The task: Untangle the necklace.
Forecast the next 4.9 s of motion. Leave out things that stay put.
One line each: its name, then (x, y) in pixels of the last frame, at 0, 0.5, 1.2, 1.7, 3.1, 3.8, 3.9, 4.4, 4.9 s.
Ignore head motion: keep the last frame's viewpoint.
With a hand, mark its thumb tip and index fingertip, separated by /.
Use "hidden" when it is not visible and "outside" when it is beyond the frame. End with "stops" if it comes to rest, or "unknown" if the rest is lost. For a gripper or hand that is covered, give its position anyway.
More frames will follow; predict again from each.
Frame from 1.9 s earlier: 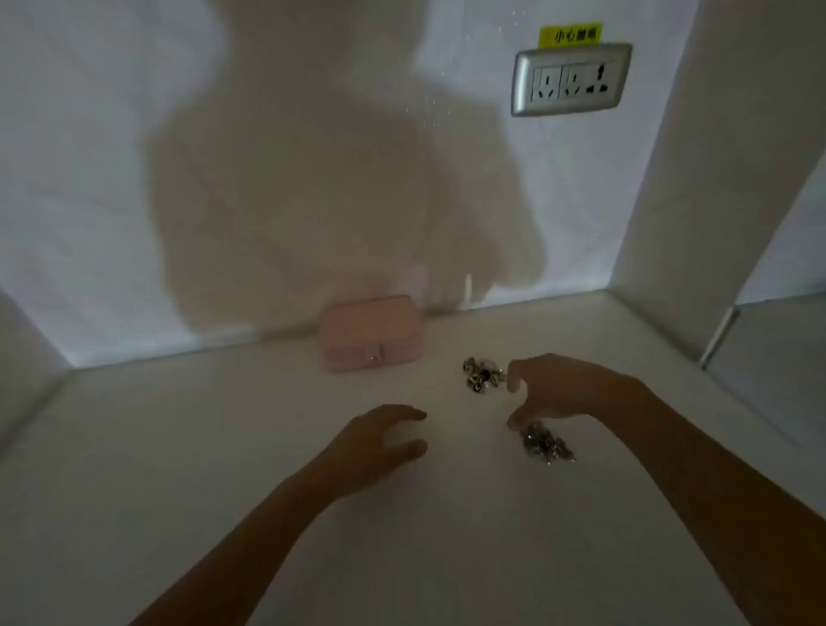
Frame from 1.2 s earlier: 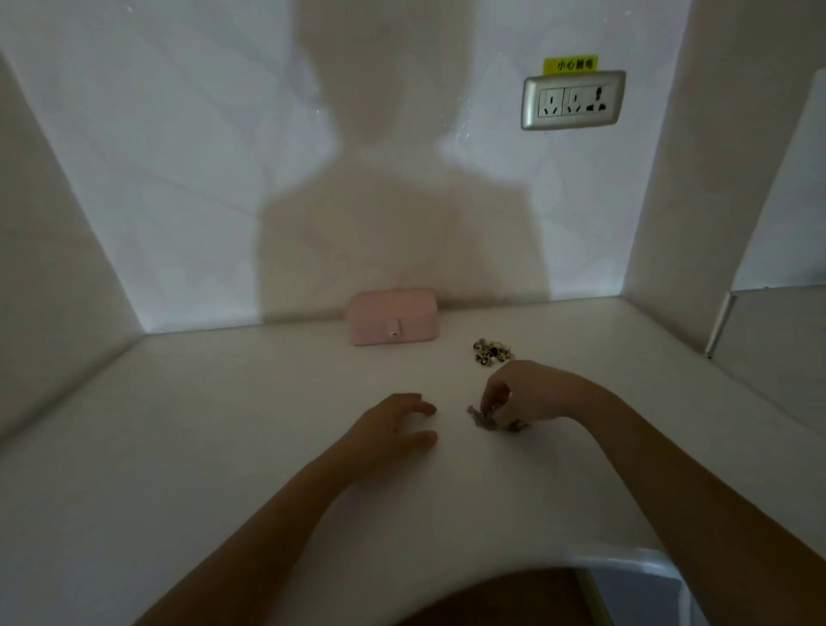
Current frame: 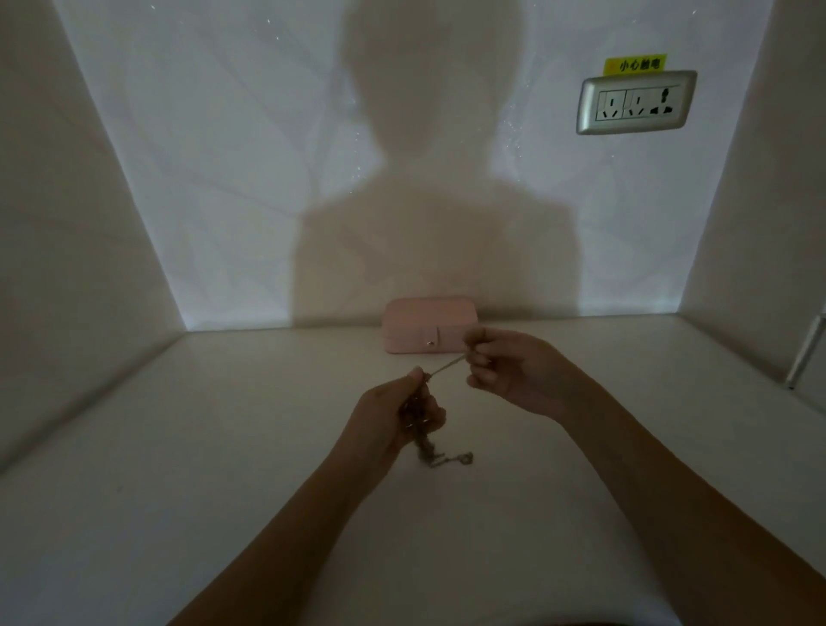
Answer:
tangled pendant necklaces: (422, 432) (398, 453) (387, 452) (392, 454) (419, 473) (388, 454) (380, 459) (428, 476) (448, 474)
thin silver chain: (448, 365) (486, 380) (568, 445) (593, 424) stops
left hand: (421, 374)/(435, 395) (410, 384)/(419, 404) (350, 389)/(376, 386) (402, 372)/(412, 397) (363, 402)/(375, 392) (369, 431)/(325, 400) (361, 442)/(322, 406) (331, 466)/(304, 428) (399, 474)/(389, 429)
right hand: (475, 354)/(464, 344) (546, 346)/(544, 339) (576, 383)/(582, 388) (424, 426)/(415, 425) (401, 461)/(420, 448) (437, 486)/(416, 448) (451, 479)/(433, 444) (474, 448)/(475, 433) (467, 467)/(462, 459)

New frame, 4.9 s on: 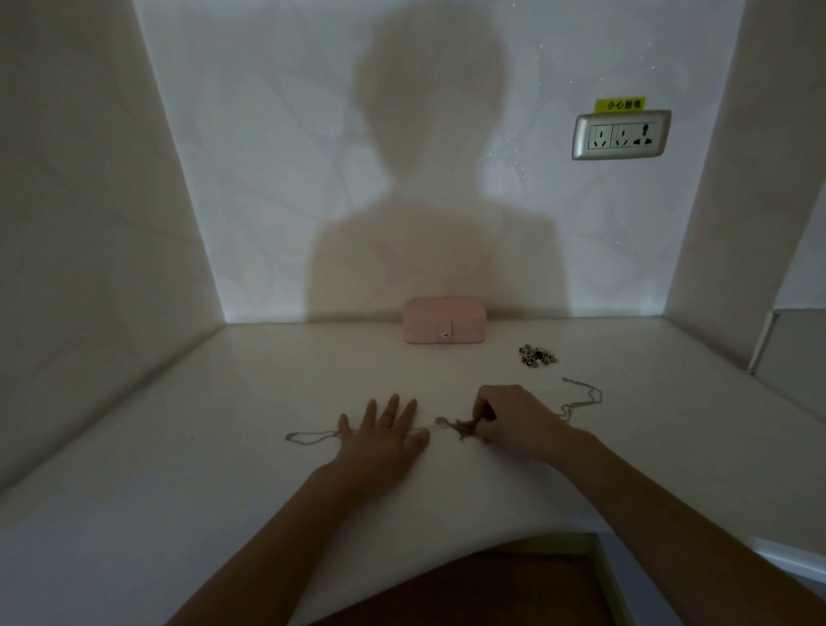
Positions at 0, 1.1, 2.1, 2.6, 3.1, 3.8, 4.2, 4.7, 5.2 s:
tangled pendant necklaces: (465, 427) (462, 409) (439, 392) (447, 376) (437, 396) (417, 362) (427, 401) (436, 405) (450, 408)
left hand: (423, 430)/(413, 398) (468, 386)/(469, 389) (434, 356)/(424, 385) (430, 359)/(441, 370) (443, 371)/(443, 372) (401, 336)/(398, 345) (411, 349)/(423, 352) (417, 347)/(424, 341) (425, 380)/(430, 360)
right hand: (479, 425)/(475, 419) (470, 349)/(462, 359) (439, 384)/(436, 377) (445, 349)/(450, 355) (441, 347)/(449, 359) (475, 306)/(462, 311) (438, 352)/(441, 360) (430, 387)/(429, 380) (431, 383)/(429, 382)

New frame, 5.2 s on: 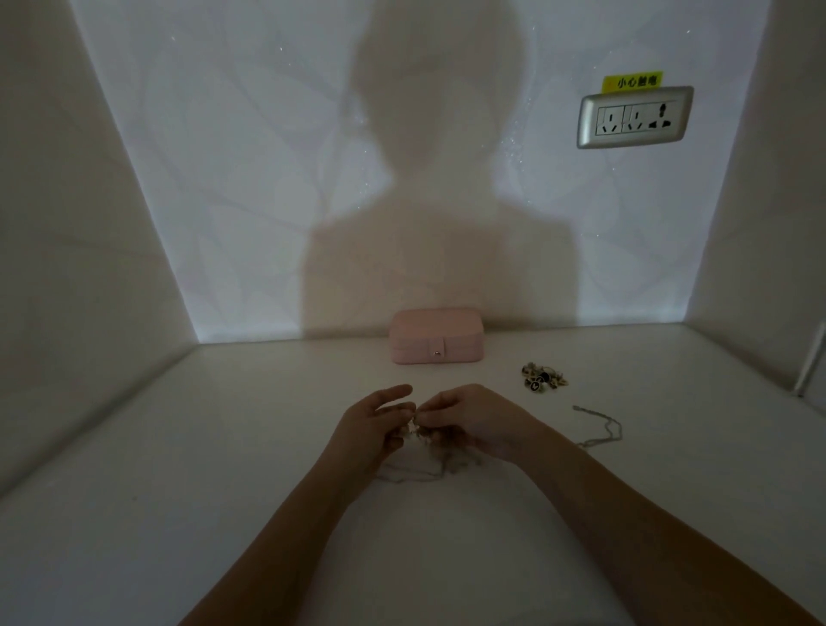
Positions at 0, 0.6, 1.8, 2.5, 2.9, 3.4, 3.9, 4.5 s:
tangled pendant necklaces: (439, 452) (435, 446) (415, 439) (417, 440) (414, 440) (414, 441) stops
left hand: (409, 417)/(416, 392) (422, 437)/(419, 428) (411, 399)/(418, 410) (422, 393)/(418, 420) (416, 399)/(419, 408) (419, 405)/(418, 404) (420, 410)/(405, 427) (413, 413)/(411, 423)
right hand: (416, 422)/(413, 421) (425, 431)/(420, 424) (424, 390)/(417, 393) (420, 393)/(424, 387) (416, 404)/(410, 397) (416, 407)/(418, 405) (421, 413)/(417, 410) (408, 399)/(412, 413)

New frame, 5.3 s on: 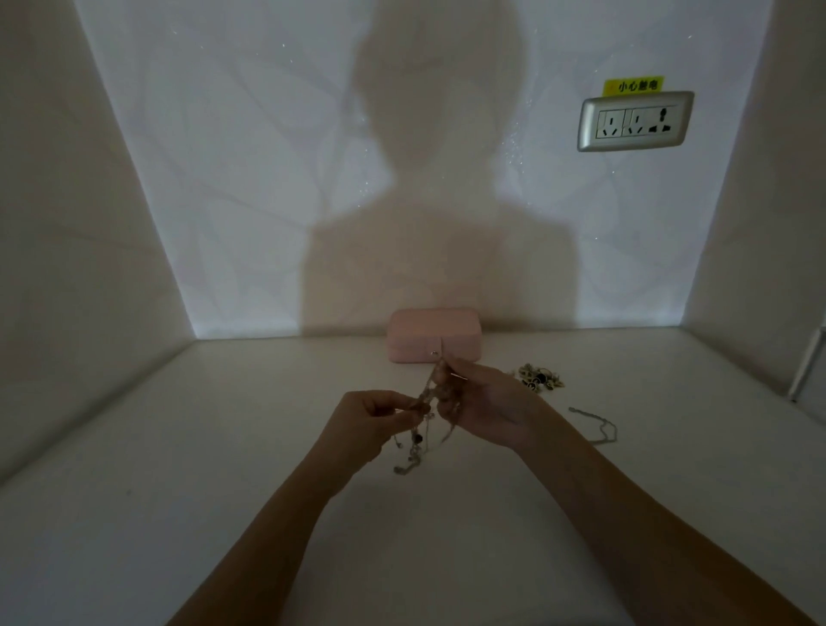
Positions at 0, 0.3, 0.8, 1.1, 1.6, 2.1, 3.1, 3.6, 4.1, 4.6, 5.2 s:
tangled pendant necklaces: (417, 435) (429, 434) (422, 440) (413, 441) (408, 443) (408, 443) (398, 443) (407, 437) (415, 444) (403, 454) (431, 418)
left hand: (417, 414)/(426, 407) (420, 402)/(429, 403) (427, 410)/(429, 405) (415, 408)/(416, 414) (411, 407)/(410, 410) (410, 409)/(413, 408) (414, 401)/(406, 408) (394, 435)/(390, 424) (386, 425)/(398, 420) (411, 412)/(395, 399) (410, 435)/(385, 453)
right hand: (438, 360)/(436, 370) (429, 379)/(414, 385) (434, 371)/(412, 369) (462, 347)/(450, 357) (418, 403)/(421, 401) (414, 412)/(422, 415) (444, 370)/(439, 378) (454, 352)/(450, 366) (448, 396)/(433, 397) (408, 453)/(390, 444) (449, 389)/(443, 393)

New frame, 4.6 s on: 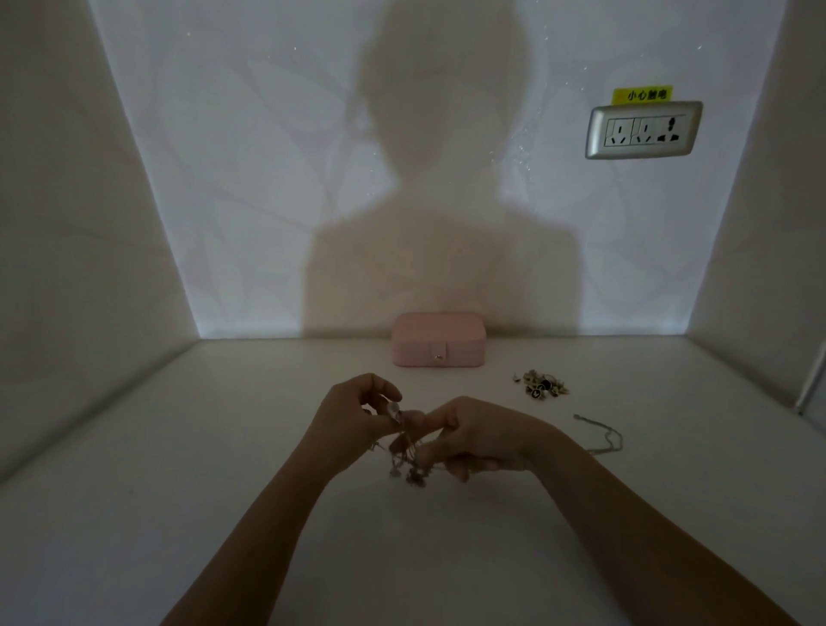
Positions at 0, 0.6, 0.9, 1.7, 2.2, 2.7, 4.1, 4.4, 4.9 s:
tangled pendant necklaces: (409, 458) (436, 422) (446, 419) (421, 436) (428, 421) (424, 429) (420, 439) (420, 439) (434, 447)
left hand: (418, 416)/(401, 403) (416, 439)/(390, 457) (414, 421)/(412, 427) (364, 388)/(380, 403) (377, 459)/(380, 476) (421, 433)/(417, 406) (418, 416)/(422, 414) (417, 411)/(414, 417) (414, 418)/(409, 419)
right hand: (414, 458)/(396, 448) (455, 393)/(449, 398) (453, 399)/(450, 403) (437, 434)/(423, 428) (429, 388)/(442, 405) (422, 414)/(411, 403) (426, 408)/(428, 408) (429, 401)/(433, 397) (417, 404)/(413, 404)

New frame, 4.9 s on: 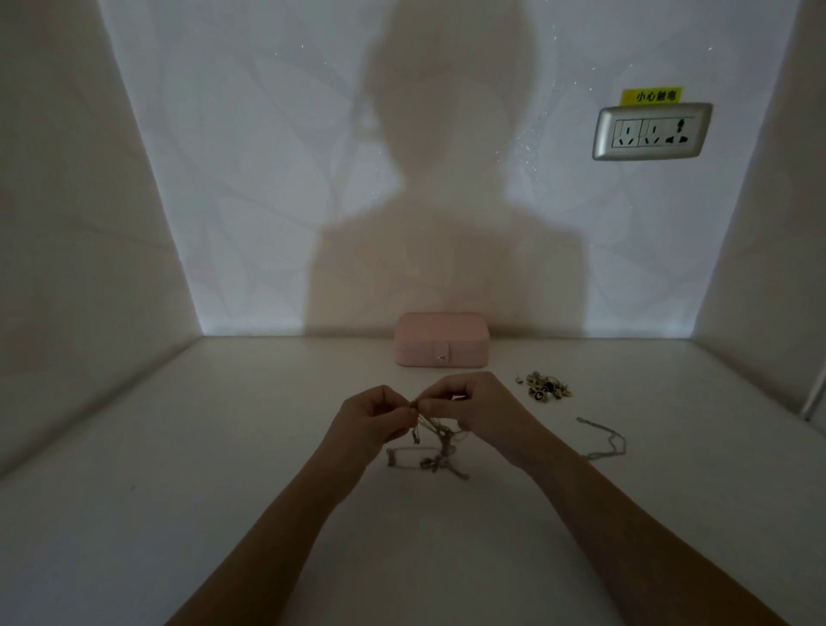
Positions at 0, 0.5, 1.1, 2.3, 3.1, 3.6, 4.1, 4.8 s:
tangled pendant necklaces: (436, 448) (422, 454) (425, 451) (427, 444) (453, 436) (476, 427) (456, 435) (443, 438)
left hand: (416, 418)/(411, 420) (415, 413)/(420, 409) (426, 429)/(428, 427) (390, 378)/(399, 395) (405, 382)/(398, 408) (396, 376)/(375, 403) (341, 400)/(363, 376) (423, 420)/(426, 402)
right hand: (419, 405)/(416, 405) (421, 408)/(421, 403) (431, 393)/(432, 399) (425, 394)/(428, 398) (474, 353)/(443, 401) (479, 352)/(468, 380) (448, 431)/(446, 432) (431, 411)/(427, 410)

